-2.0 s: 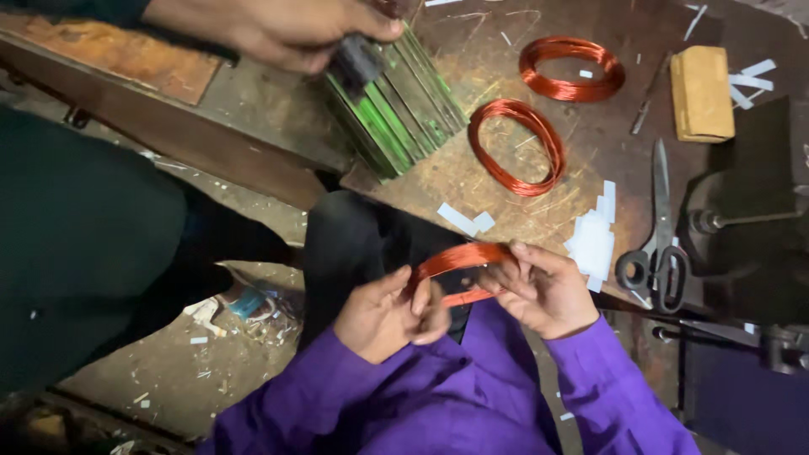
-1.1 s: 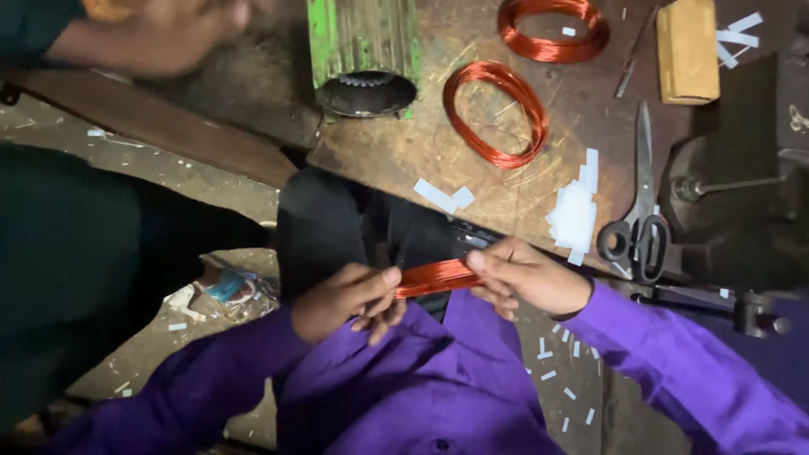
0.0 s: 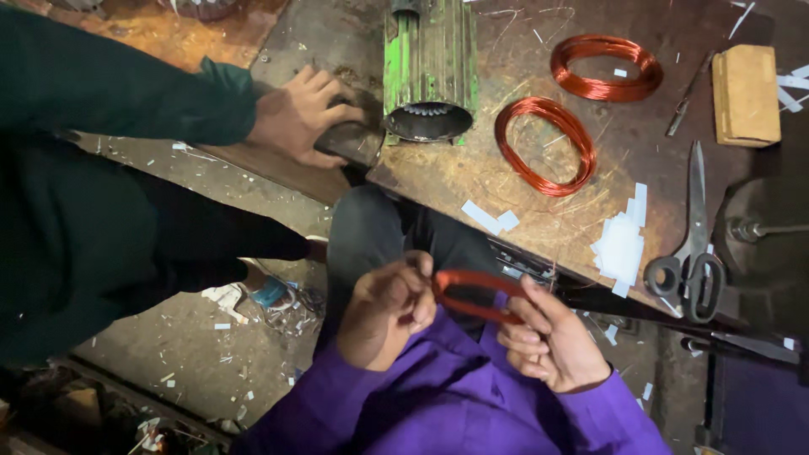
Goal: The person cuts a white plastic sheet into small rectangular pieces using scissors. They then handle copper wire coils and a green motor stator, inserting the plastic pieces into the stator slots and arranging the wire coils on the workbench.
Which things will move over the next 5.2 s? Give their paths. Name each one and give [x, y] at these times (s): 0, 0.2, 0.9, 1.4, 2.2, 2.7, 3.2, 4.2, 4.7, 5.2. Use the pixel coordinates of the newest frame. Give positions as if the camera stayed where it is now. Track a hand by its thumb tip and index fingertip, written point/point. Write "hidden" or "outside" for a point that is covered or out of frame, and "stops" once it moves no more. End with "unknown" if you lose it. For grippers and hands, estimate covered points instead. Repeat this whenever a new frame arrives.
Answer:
copper wire coil: [480, 296] [482, 292] [473, 297] [462, 315] [454, 325] [468, 335] [488, 344] [531, 304] [547, 288] [621, 222]
left hand: [395, 285]/[414, 286] [407, 286]/[427, 298] [421, 283]/[407, 325] [432, 295]/[409, 338] [440, 355]/[440, 337] [454, 365]/[443, 343] [442, 376]/[427, 359] [473, 321]/[480, 310] [490, 341]/[516, 300] [433, 96]/[412, 30]
right hand: [531, 276]/[547, 326] [529, 277]/[548, 327] [523, 284]/[517, 309] [491, 328]/[497, 305] [468, 357]/[478, 330] [466, 363]/[482, 348] [509, 375]/[530, 356] [513, 275]/[520, 272] [554, 292]/[558, 278] [621, 254]/[604, 273]

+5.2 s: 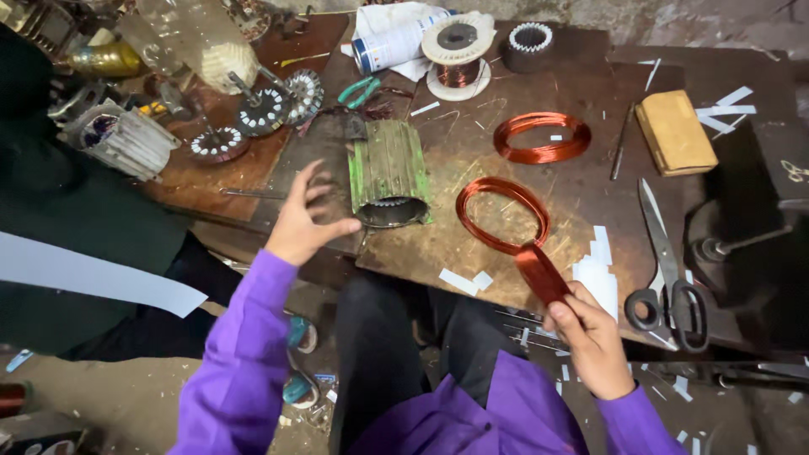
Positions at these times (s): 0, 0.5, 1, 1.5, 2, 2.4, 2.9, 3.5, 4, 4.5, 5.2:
copper wire coil: [544, 276] [568, 277] [573, 279] [524, 278] [527, 249] [534, 257] [527, 263] [522, 261] [520, 263] [512, 259] [495, 264]
green motor stator: [388, 172] [388, 172] [388, 172] [368, 183] [380, 195] [385, 213] [368, 227] [402, 215] [400, 220] [389, 223] [388, 221]
left hand: [354, 217]/[326, 175] [504, 278]/[484, 221] [540, 220]/[526, 177] [308, 129]/[326, 131] [300, 194]/[320, 187] [318, 178]/[337, 190] [304, 201]/[320, 206] [394, 260]/[329, 200] [392, 243]/[337, 180] [383, 257]/[348, 229] [395, 258]/[345, 229]
right hand: [552, 304]/[548, 324] [580, 313]/[559, 333] [578, 311]/[557, 330] [536, 302]/[518, 310] [535, 280]/[521, 304] [541, 288]/[527, 305] [540, 296]/[522, 307] [536, 292]/[518, 307] [532, 287]/[520, 309] [524, 286]/[511, 299] [503, 295]/[503, 303]

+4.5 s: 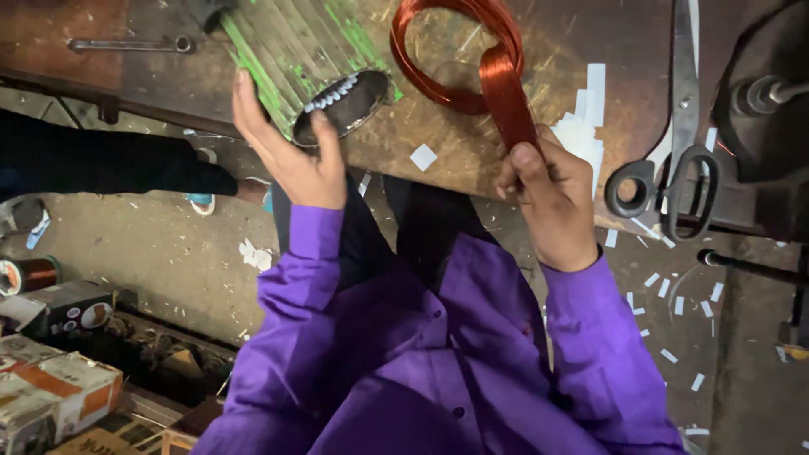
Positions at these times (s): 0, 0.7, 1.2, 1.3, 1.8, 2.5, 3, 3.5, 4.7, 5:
copper wire coil: [508, 101] [464, 115] [323, 78] [323, 70] hidden hidden hidden hidden hidden hidden
green motor stator: [307, 61] [303, 59] [328, 41] [332, 41] [336, 17] [355, 27] [348, 27] [352, 44] [350, 27] [351, 7]
left hand: [318, 117]/[243, 83] [334, 117]/[237, 84] [208, 17]/[234, 19] [209, 21]/[227, 6] [269, 20]/outside [297, 53]/[311, 20] [296, 57]/outside [296, 60]/[293, 18] [303, 42]/outside outside
right hand: [523, 146]/[503, 163] [490, 163]/[491, 171] [375, 115]/[394, 109] [380, 110]/[396, 101] [398, 74]/[391, 49] [414, 85]/[401, 51] [411, 85]/[412, 54] [412, 96]/[402, 53] [406, 91]/[409, 62] unknown

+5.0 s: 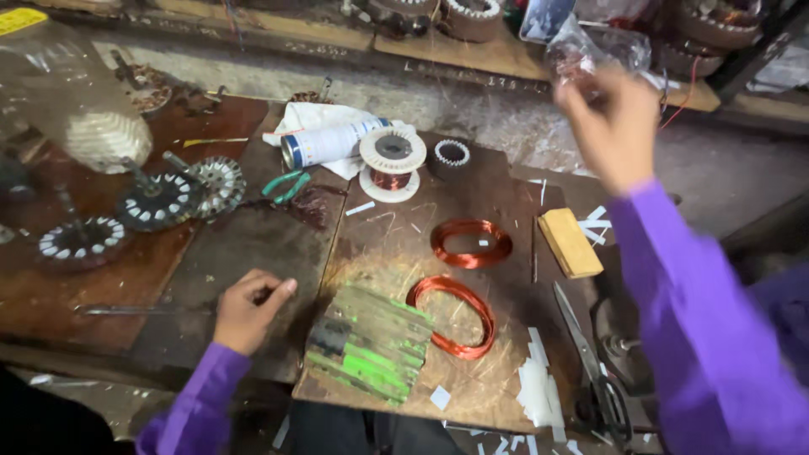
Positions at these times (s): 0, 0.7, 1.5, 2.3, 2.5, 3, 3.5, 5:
copper wire coil: hidden hidden hidden [437, 425] [437, 425] [437, 425] [437, 425] [402, 389]
green motor stator: [370, 344] [370, 344] [370, 344] [370, 344] [370, 344] [370, 344] [370, 344] [287, 377]
small white plastic piece: hidden hidden hidden outside outside outside outside [369, 410]
clear plastic bag of copper wire: [592, 53] [624, 37] hidden hidden hidden hidden hidden hidden
left hand: [291, 285]/[284, 291] [292, 288]/[283, 290] [278, 297]/[271, 301] outside outside outside outside [260, 335]/[271, 324]
right hand: [554, 116]/[566, 101] [552, 52]/[579, 18] [588, 166]/[601, 161] outside outside outside outside [383, 425]/[391, 417]

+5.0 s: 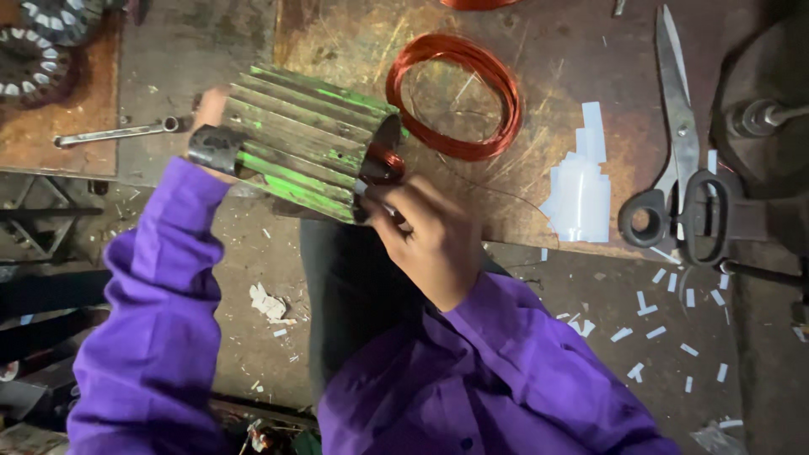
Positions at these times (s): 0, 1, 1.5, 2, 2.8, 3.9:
copper wire coil: [386, 164] [403, 157] [387, 146] [401, 160] hidden hidden
green motor stator: [307, 144] [315, 150] [305, 145] [320, 139] [347, 171] [317, 182]
small white plastic piece: [360, 187] [374, 176] hidden hidden hidden hidden
left hand: [252, 99]/[266, 84] [261, 140]/[255, 109] [256, 132]/[267, 110] [279, 144]/[284, 123] [299, 197]/[309, 169] [274, 154]/[271, 125]
right hand: [372, 206]/[380, 198] [377, 178]/[383, 163] [386, 185]/[379, 165] [381, 179]/[411, 135] [409, 200]/[388, 181] [376, 177]/[381, 155]

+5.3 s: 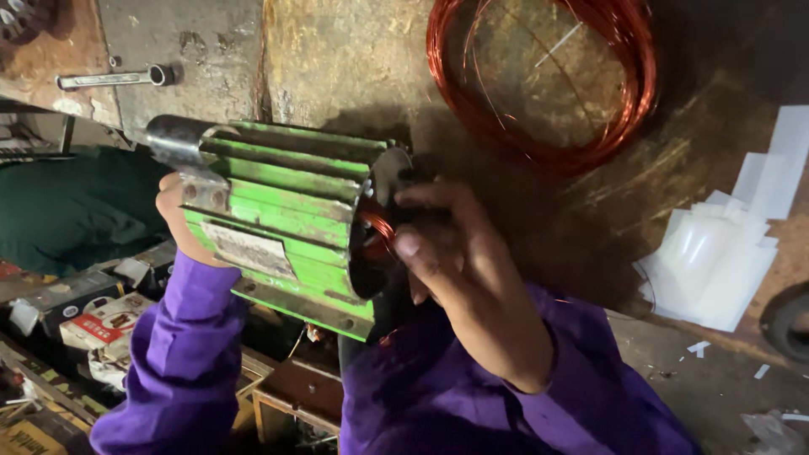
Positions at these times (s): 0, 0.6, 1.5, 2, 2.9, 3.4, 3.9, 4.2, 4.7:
green motor stator: [293, 225] [295, 232] [289, 233] [294, 224] [296, 207] [288, 205] [297, 209] [299, 212] [292, 215]
left hand: [240, 185]/[239, 190] [218, 195]/[237, 180] [230, 194]/[240, 177] [253, 179]/[252, 169] [165, 153]/[244, 124] [169, 131]/[242, 128] [174, 128]/[258, 125] [181, 134]/[256, 126] [183, 148]/[259, 138]
right hand: [401, 242]/[402, 204] [398, 242]/[395, 210] [409, 230]/[412, 197] [408, 235]/[412, 203] [411, 222]/[416, 225] [389, 210]/[409, 227] [396, 217]/[417, 234] [390, 221]/[420, 238] [391, 239]/[411, 246]

